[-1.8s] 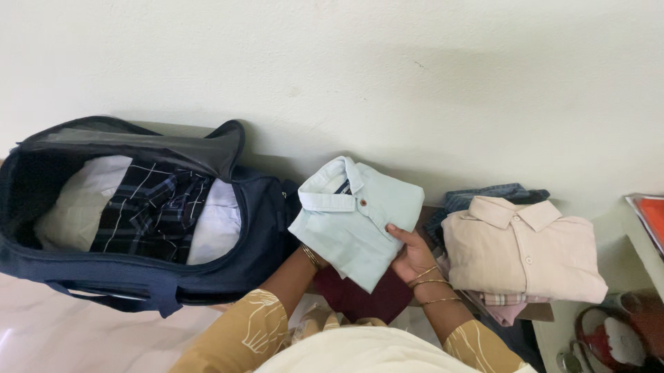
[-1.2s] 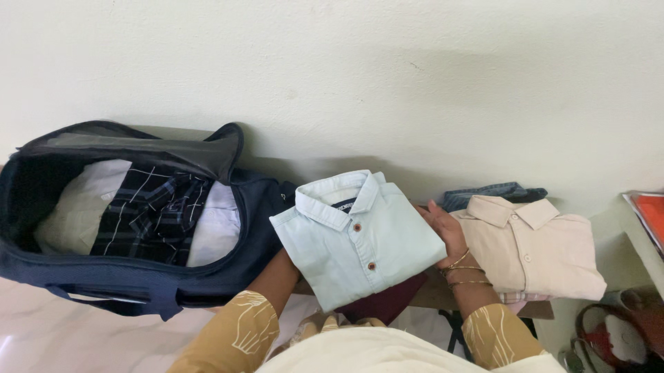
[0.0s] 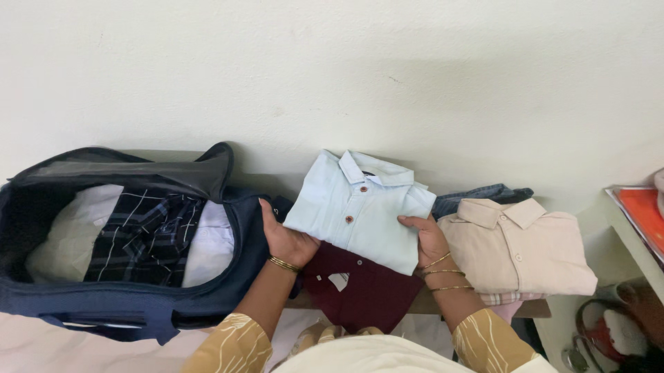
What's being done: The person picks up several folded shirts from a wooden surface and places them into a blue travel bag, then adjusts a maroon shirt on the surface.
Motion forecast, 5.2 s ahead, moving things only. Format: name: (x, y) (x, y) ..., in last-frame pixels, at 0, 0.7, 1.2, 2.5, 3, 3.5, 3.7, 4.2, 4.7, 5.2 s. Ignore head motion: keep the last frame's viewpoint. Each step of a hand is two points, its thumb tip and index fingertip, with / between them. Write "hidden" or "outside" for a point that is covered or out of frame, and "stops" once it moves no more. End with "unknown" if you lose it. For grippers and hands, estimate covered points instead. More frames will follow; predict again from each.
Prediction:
light blue folded shirt: (360, 212) (365, 244) (333, 245) (313, 258) (258, 267) (134, 276) (102, 278) (76, 285) (80, 266) (117, 252)
left hand: (258, 199)/(318, 190) (293, 197)/(319, 195) (248, 191)/(288, 193) (259, 262)/(258, 228) (190, 281)/(191, 244) (26, 272)/(68, 242) outside/(36, 236) outside/(35, 247) outside/(30, 229) (61, 224)/(75, 221)
right hand: (401, 220)/(400, 199) (435, 198)/(392, 197) (389, 223)/(368, 223) (378, 217)/(354, 211) (318, 221)/(294, 222) (201, 226)/(182, 228) (172, 230)/(155, 231) (128, 256)/(123, 248) (141, 245)/(136, 241) (156, 233)/(153, 229)

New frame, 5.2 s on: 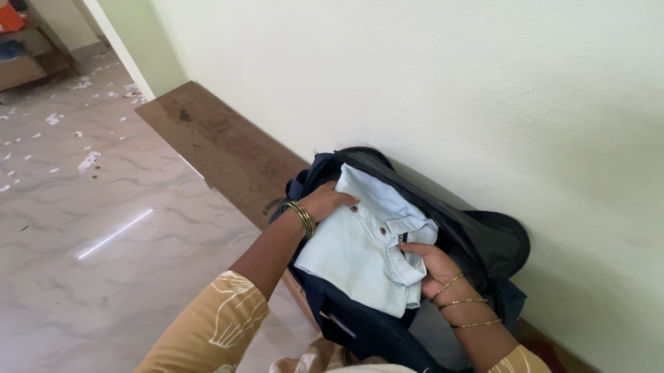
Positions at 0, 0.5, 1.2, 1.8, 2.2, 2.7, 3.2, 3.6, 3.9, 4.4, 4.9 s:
light blue folded shirt: (365, 240) (360, 239) (350, 212) (340, 203) (339, 201) (340, 199) (357, 204) (358, 204) (346, 209) (340, 212) (347, 199)
left hand: (358, 199)/(349, 195) (351, 211)/(343, 208) (335, 188)/(329, 182) (323, 182)/(318, 173) (323, 181)/(319, 172) (323, 178)/(320, 171) (322, 184)/(320, 181) (322, 183)/(321, 182) (321, 185)/(321, 182) (322, 183)/(322, 179) (323, 187)/(321, 185)
right hand: (401, 247)/(395, 238) (388, 243)/(385, 237) (357, 228)/(371, 209) (334, 218)/(345, 202) (337, 217)/(339, 206) (327, 224)/(331, 190) (302, 208)/(315, 183) (299, 209)/(310, 185) (304, 244)/(297, 226) (295, 259)/(287, 239) (313, 235)/(302, 209)

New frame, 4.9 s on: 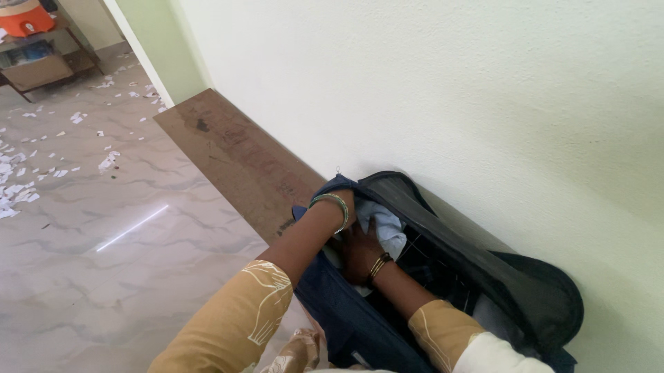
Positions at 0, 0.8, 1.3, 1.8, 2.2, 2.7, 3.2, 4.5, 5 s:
light blue folded shirt: (376, 230) (358, 239) (362, 234) (361, 232) (359, 233) (344, 212) stops
dark plaid folded shirt: (431, 278) (431, 278) (431, 278) (431, 278) (431, 278) (431, 278) (431, 278) (414, 286) (409, 272)
left hand: (346, 211)/(343, 208) (342, 254)/(355, 212) (342, 237)/(340, 221) (342, 231)/(344, 217) (343, 236)/(349, 222) (402, 325)/(433, 246) (397, 327)/(429, 248) (399, 288)/(433, 253) (386, 300)/(421, 256)
right hand: (336, 265)/(324, 236) (363, 233)/(378, 212) (355, 255)/(385, 214) (348, 276)/(383, 218) (364, 291)/(393, 224) (401, 319)/(433, 247) (417, 331)/(449, 254) (423, 327)/(423, 308) (412, 312)/(419, 312)

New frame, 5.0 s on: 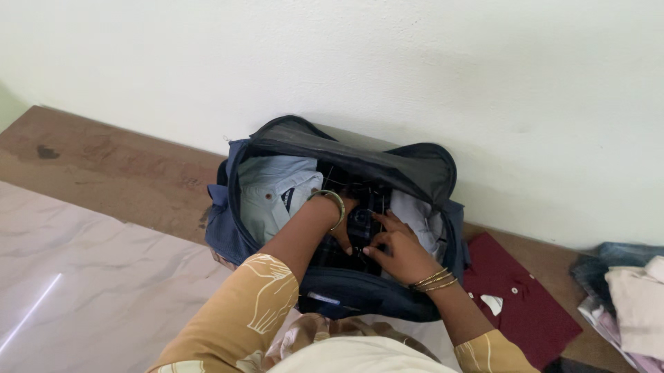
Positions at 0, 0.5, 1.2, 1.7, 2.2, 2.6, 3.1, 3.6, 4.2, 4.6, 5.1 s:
left hand: (344, 254)/(359, 203) (338, 247)/(352, 194) (324, 225)/(339, 220) (334, 227)/(333, 210) (329, 229)/(327, 205) (323, 222)/(326, 201) (344, 236)/(333, 207) (364, 258)/(335, 210) (348, 242)/(331, 209) (331, 225)/(328, 203) (329, 222)/(328, 207)
right hand: (368, 254)/(373, 250) (366, 255)/(376, 254) (368, 253)/(382, 254) (367, 253)/(381, 256) (376, 255)/(394, 247) (379, 255)/(387, 251) (387, 253)/(377, 246) (374, 255)/(393, 235) (370, 262)/(396, 213) stops

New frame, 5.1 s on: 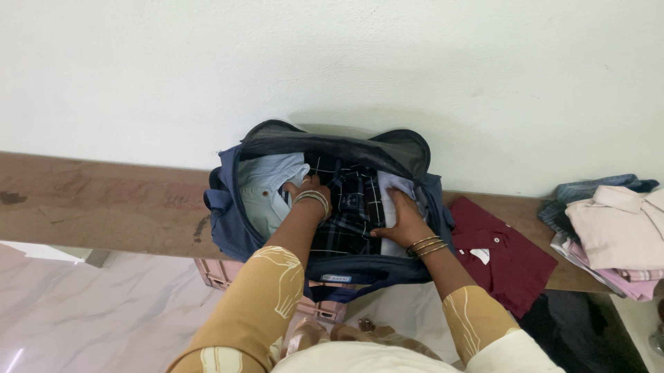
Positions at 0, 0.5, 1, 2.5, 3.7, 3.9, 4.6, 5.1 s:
left hand: (328, 208)/(323, 194) (332, 210)/(323, 198) (335, 211)/(336, 176) (335, 201)/(339, 195) (363, 225)/(341, 198) (362, 225)/(344, 190) (357, 235)/(342, 191) (356, 239)/(343, 180)
right hand: (374, 235)/(388, 186) (374, 236)/(389, 187) (373, 236)/(378, 187) (364, 213)/(373, 179) (370, 218)/(366, 204) (370, 229)/(371, 220) (372, 232)/(379, 223) (362, 232)/(375, 188)

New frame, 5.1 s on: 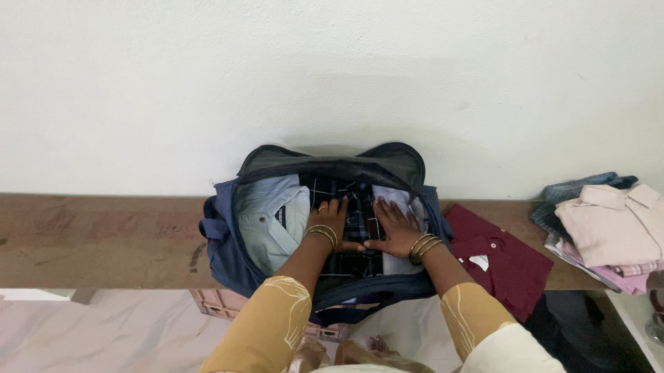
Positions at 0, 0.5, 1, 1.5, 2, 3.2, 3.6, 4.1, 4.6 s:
dark plaid folded shirt: (349, 230) (348, 231) (348, 231) (348, 231) (348, 231) (346, 232) (342, 221) (341, 208) (336, 202)
blue travel bag: (325, 234) (325, 234) (325, 234) (325, 234) (325, 234) (325, 234) (325, 234) (325, 234) (332, 223)
left hand: (361, 254)/(343, 196) (364, 254)/(342, 200) (367, 253)/(342, 202) (367, 253)/(345, 202) (367, 254)/(350, 201) (368, 255)/(364, 207) (364, 248)/(354, 206) (359, 239)/(342, 222) (363, 241)/(340, 225)
right hand: (366, 247)/(375, 201) (400, 207)/(412, 202) (385, 211)/(409, 204) (362, 234)/(381, 197) (358, 244)/(377, 204) (387, 233)/(373, 226) (389, 239)/(366, 224) (386, 244)/(367, 227) (372, 179)/(374, 144)

